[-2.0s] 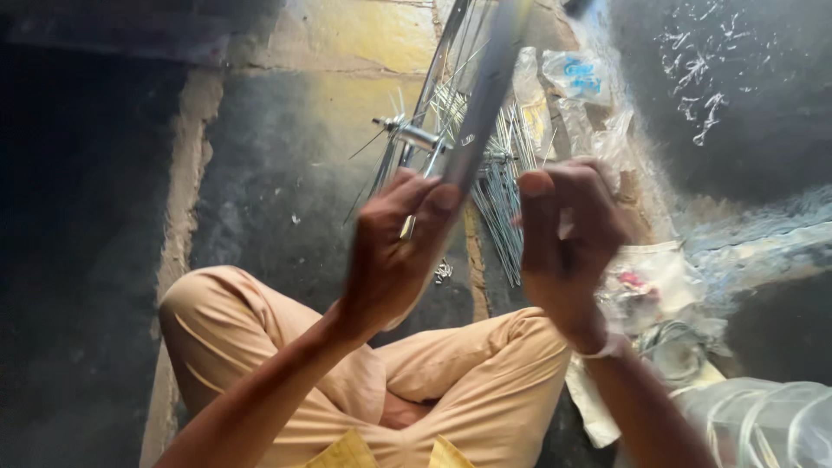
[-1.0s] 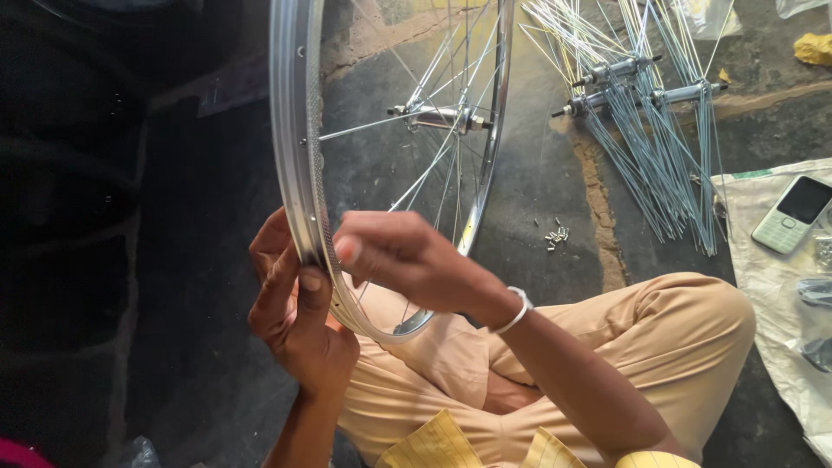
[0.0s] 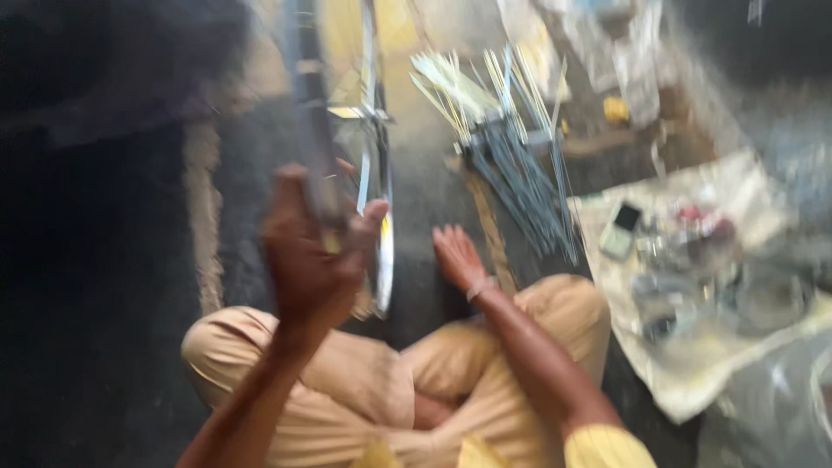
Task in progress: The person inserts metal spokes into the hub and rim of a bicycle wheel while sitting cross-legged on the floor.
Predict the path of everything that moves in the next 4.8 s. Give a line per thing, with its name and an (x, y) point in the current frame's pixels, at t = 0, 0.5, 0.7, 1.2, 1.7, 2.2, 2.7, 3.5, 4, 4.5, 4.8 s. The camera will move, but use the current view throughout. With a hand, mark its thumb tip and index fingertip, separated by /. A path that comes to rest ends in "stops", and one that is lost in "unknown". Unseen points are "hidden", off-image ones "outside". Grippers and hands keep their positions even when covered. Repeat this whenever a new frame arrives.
silver spoked bicycle wheel: (345, 130) (356, 117) (362, 122) (330, 132) (328, 135) (328, 117) (345, 141) (340, 145) (365, 143) (395, 72) (378, 44)
left hand: (376, 211)/(344, 188) (403, 214)/(390, 151) (404, 226)/(398, 153) (411, 231)/(397, 161) (421, 232)/(397, 162) (302, 243)/(279, 200) (254, 283)/(237, 245) (254, 284)/(238, 247) (175, 63)/outside (418, 66)/(398, 18) (424, 73)/(408, 26)
right hand: (444, 249)/(440, 237) (451, 258)/(450, 250) (462, 200)/(457, 202) (384, 186)/(355, 130) (383, 181)/(363, 162) (342, 232)/(316, 203) (284, 276)/(254, 256) (289, 262)/(270, 262) (306, 236)/(275, 235) (563, 187)/(558, 185) (527, 181)/(521, 182)

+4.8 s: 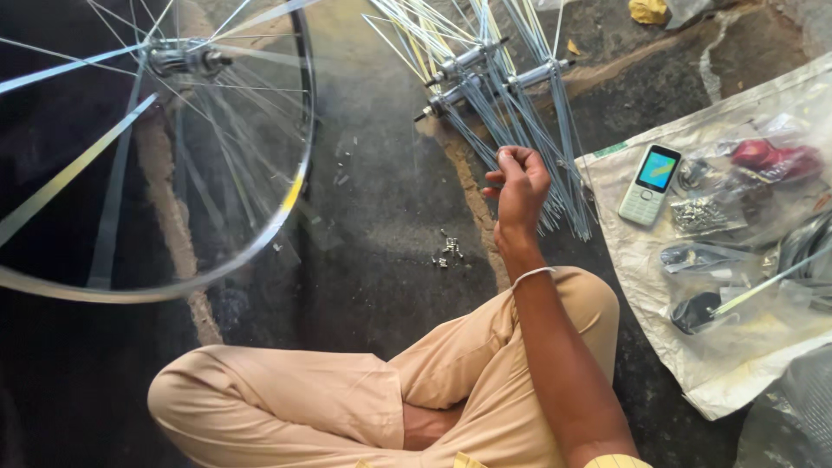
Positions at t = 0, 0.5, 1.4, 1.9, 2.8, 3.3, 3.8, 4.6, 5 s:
silver spoked bicycle wheel: (162, 78) (148, 154) outside outside (56, 241) (34, 253) (58, 247) (54, 254) (18, 273)
left hand: (245, 97)/(214, 32) (71, 126)/(19, 54) outside outside outside outside (70, 321)/outside (52, 319)/outside (2, 343)/outside
right hand: (508, 152)/(501, 153) (497, 161)/(502, 160) (284, 236)/(289, 210) (344, 90)/(370, 71) (341, 174)/(325, 157) (230, 146)/(191, 129) (315, 200)/(325, 183) (310, 200)/(315, 190) (238, 243)/(258, 235)

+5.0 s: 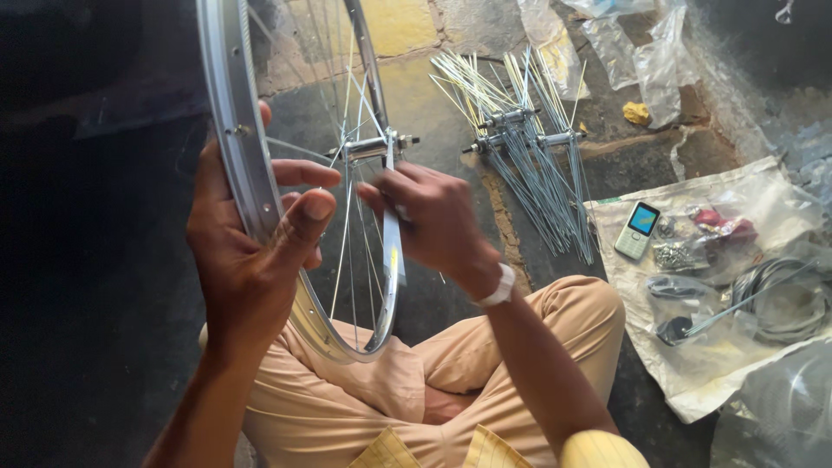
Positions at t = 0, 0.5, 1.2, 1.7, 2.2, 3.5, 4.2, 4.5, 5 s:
left hand: (327, 198)/(268, 115) (345, 205)/(285, 121) (358, 200)/(299, 125) (352, 199)/(291, 123) (324, 194)/(273, 112) (339, 188)/(278, 103) (328, 188)/(267, 103) (317, 204)/(242, 118) (331, 223)/(304, 149)
right hand: (375, 197)/(388, 194) (423, 64)/(426, 61) (397, 168)/(415, 175) (405, 167)/(411, 173) (392, 38)/(371, 56) (404, 203)/(407, 182) (387, 160)/(372, 148) (369, 158)/(362, 148) (350, 167)/(350, 162)

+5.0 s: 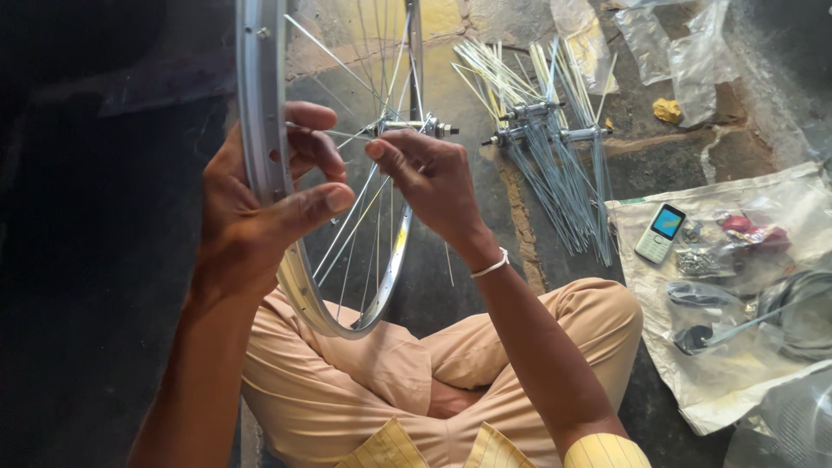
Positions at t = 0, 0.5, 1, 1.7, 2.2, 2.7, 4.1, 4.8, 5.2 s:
silver spoked bicycle wheel: (358, 140) (367, 140) (338, 150) (327, 153) (353, 160) (351, 143) (356, 149) (404, 139) (411, 146)
left hand: (351, 198)/(327, 123) (348, 205)/(311, 133) (346, 202)/(315, 130) (350, 202)/(314, 132) (377, 214)/(329, 154) (419, 220)/(372, 147) (295, 162)/(304, 109) (301, 155)/(303, 125) (300, 162)/(302, 129)
right hand: (373, 147)/(373, 144) (382, 173)/(390, 130) (351, 206)/(338, 185) (419, 185)/(420, 163) (501, 223)/(502, 218) (509, 82)/(517, 48) (352, 149)/(335, 178) (348, 161)/(326, 164) (333, 173)/(309, 168)

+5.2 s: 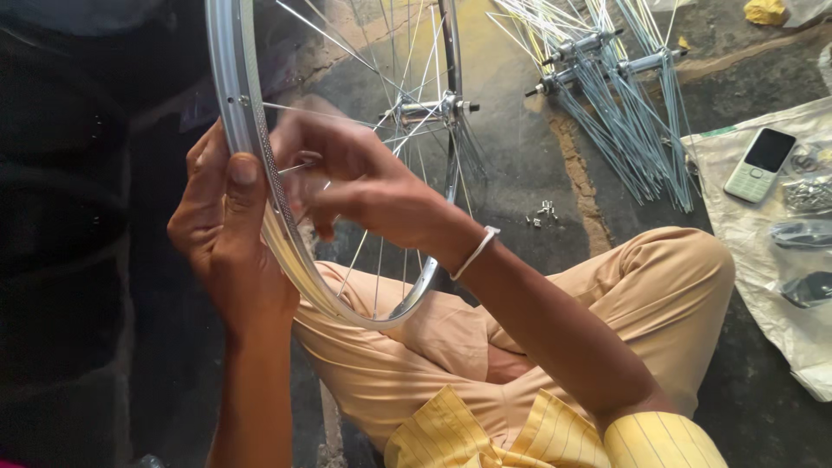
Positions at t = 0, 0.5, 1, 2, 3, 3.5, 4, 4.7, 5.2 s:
silver spoked bicycle wheel: (370, 127) (324, 129) (299, 136) (280, 157) (303, 138) (340, 130) (351, 125) (375, 115) (390, 107)
left hand: (241, 164)/(253, 125) (334, 267)/(271, 221) (372, 234)/(320, 182) (398, 219)/(339, 161) (240, 230)/(258, 183) (238, 232)/(259, 186) (245, 224)/(268, 186) (354, 219)/(312, 198) (371, 210)/(322, 127)
right hand: (284, 169)/(267, 165) (521, 118)/(523, 118) (519, 204)/(520, 192) (301, 198)/(264, 191) (297, 201)/(277, 191) (284, 219)/(287, 207) (291, 207)/(301, 229) (470, 182)/(467, 172) (529, 168)/(499, 132)

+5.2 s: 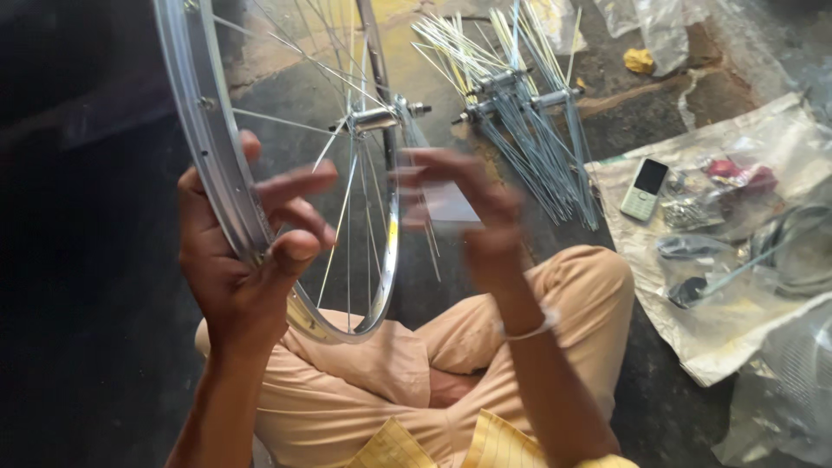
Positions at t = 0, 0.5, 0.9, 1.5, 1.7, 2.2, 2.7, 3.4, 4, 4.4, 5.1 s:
silver spoked bicycle wheel: (325, 137) (320, 124) (315, 129) (299, 128) (300, 129) (295, 130) (285, 135) (265, 156) (268, 154) (266, 176) (255, 173)
left hand: (312, 232)/(257, 156) (326, 200)/(254, 131) (330, 190)/(268, 133) (281, 112)/(223, 46) (270, 117)/(213, 60) (268, 120)/(212, 71) (271, 145)/(211, 88) (268, 197)/(201, 126) (279, 217)/(220, 159) (282, 239)/(221, 196) (343, 258)/(295, 226)
right hand: (452, 188)/(424, 158) (405, 187)/(413, 153) (395, 167)/(403, 141) (395, 164)/(391, 174) (410, 154)/(418, 161) (392, 212)/(394, 202) (388, 167)/(391, 152) (352, 183)/(349, 169) (469, 189)/(470, 186) (473, 228)/(474, 223) (469, 231)/(473, 228)

